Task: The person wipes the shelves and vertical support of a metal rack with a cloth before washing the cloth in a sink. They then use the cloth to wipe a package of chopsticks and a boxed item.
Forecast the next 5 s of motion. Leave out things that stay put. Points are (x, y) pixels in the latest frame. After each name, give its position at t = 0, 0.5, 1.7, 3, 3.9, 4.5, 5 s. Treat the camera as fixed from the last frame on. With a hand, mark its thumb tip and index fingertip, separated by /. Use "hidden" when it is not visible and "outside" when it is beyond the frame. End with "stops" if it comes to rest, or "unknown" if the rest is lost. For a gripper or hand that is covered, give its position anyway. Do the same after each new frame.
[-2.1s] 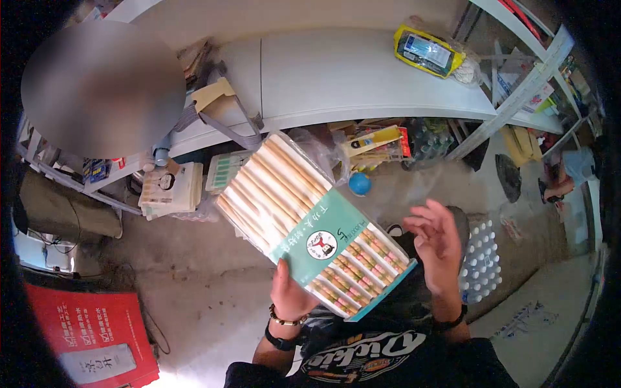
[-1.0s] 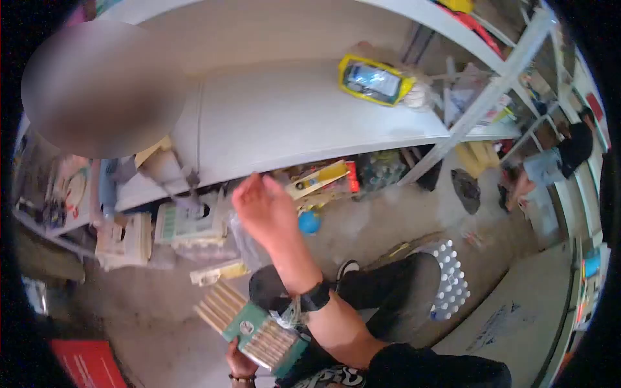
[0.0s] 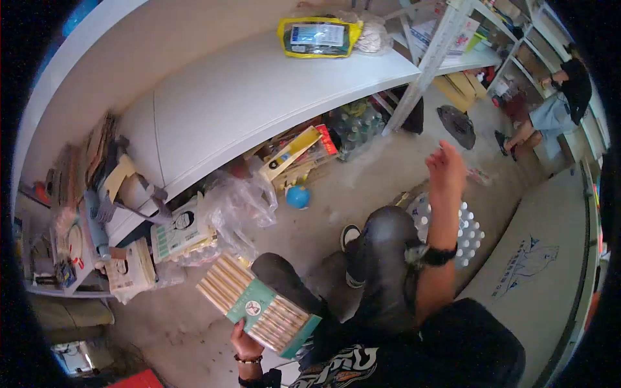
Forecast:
chopsticks pack with teal label: (256, 307) (290, 224) (322, 200) (314, 183) (236, 63) stops
olive green cloth: hidden hidden (304, 177) (351, 189) (313, 150) (185, 221) (250, 316)
left hand: (239, 320)/(248, 305) (271, 228)/(282, 219) (321, 213)/(313, 198) (312, 195)/(295, 182) (233, 273)/(231, 263) (236, 301)/(255, 280) (233, 311)/(247, 302)
right hand: (444, 145)/(437, 142) (347, 108)/(351, 91) (315, 191)/(307, 175) (341, 196)/(335, 196) (307, 149)/(304, 144) (214, 234)/(181, 221) (329, 186)/(323, 163)

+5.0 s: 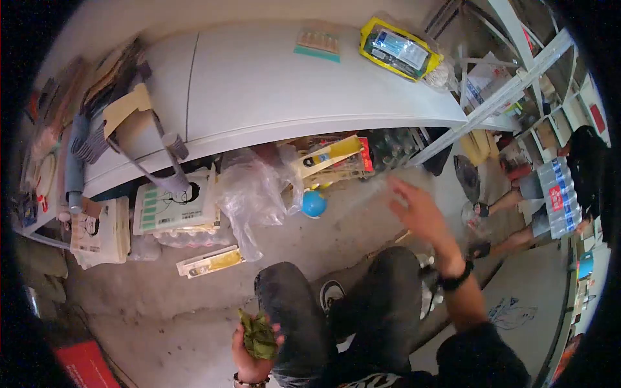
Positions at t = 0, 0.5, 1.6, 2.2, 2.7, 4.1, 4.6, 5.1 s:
olive green cloth: (257, 335) (308, 327) (314, 259) (302, 269) (307, 266) (325, 261) (320, 265) (332, 257)
long yellow packaged utensil: (328, 156) (317, 168) (322, 171) (355, 44) (308, 67) (298, 87) (298, 84) (328, 57)
clear packet with red header: (353, 160) (353, 160) (353, 159) (344, 50) (342, 25) (342, 32) (341, 38) (341, 38)
left hand: (235, 326)/(254, 317) (291, 325)/(314, 314) (318, 247)/(319, 248) (308, 250)/(309, 249) (311, 259)/(311, 257) (329, 263)/(323, 257) (331, 257)/(326, 255) (342, 259)/(338, 249)
right hand: (389, 206)/(389, 179) (350, 163)/(337, 145) (353, 157)/(351, 150) (374, 32)/(362, 32) (325, 46)/(318, 50) (331, 45)/(329, 44) (314, 87)/(311, 72) (364, 66)/(349, 49)

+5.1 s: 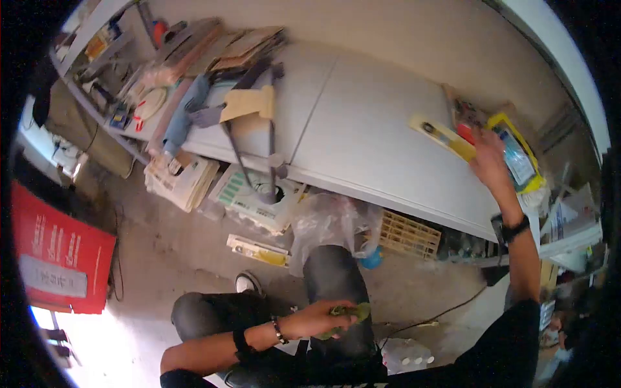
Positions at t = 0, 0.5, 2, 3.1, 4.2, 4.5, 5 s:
olive green cloth: (347, 316) (311, 369) (270, 330) (308, 245) (392, 238) (322, 248) (305, 268)
long white and yellow packages: (259, 251) (252, 250) (324, 262) (327, 261) (322, 265) (317, 274) (302, 263)
left hand: (352, 323)/(357, 313) (299, 373)/(306, 366) (277, 334)/(287, 308) (319, 255)/(307, 233) (323, 272)/(325, 270) (289, 249)/(322, 255) (285, 247)/(315, 253)
right hand: (470, 167)/(465, 143) (266, 269)/(267, 262) (340, 278)/(337, 279) (330, 256)/(314, 256) (391, 243)/(404, 233) (327, 272)/(315, 248) (308, 287)/(296, 271)

